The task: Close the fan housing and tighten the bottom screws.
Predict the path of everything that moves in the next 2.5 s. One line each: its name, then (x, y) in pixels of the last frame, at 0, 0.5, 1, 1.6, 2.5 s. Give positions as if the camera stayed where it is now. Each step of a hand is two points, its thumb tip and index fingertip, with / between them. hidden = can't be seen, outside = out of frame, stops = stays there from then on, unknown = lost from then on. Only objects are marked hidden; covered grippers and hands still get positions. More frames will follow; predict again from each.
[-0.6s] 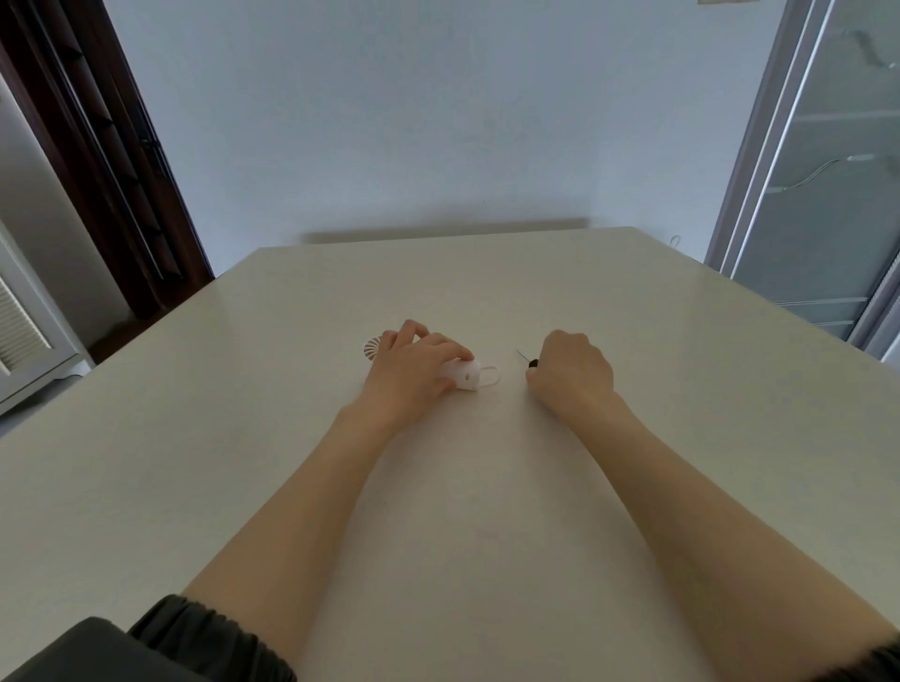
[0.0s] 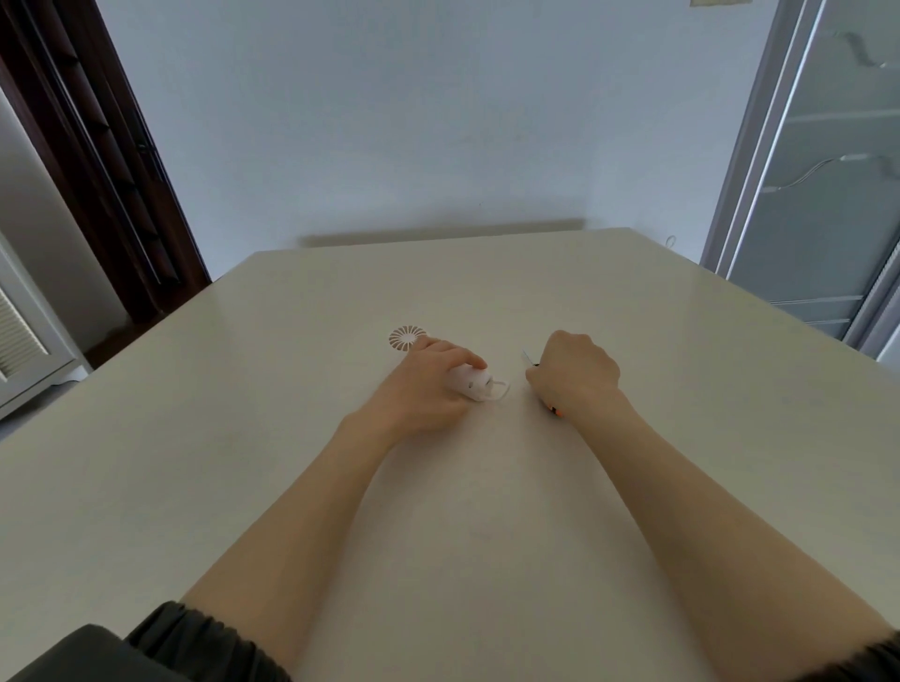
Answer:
white handheld fan: (437, 364) (454, 361) (439, 363) (446, 358) (449, 321)
left hand: (460, 391)/(484, 364) (492, 394)/(493, 382) (464, 352)/(457, 355) (459, 367)/(418, 356) (470, 346)/(438, 354)
right hand: (546, 365)/(550, 365) (543, 363)/(553, 372) (551, 338)/(556, 337) (451, 373)/(469, 373) (453, 361)/(468, 367)

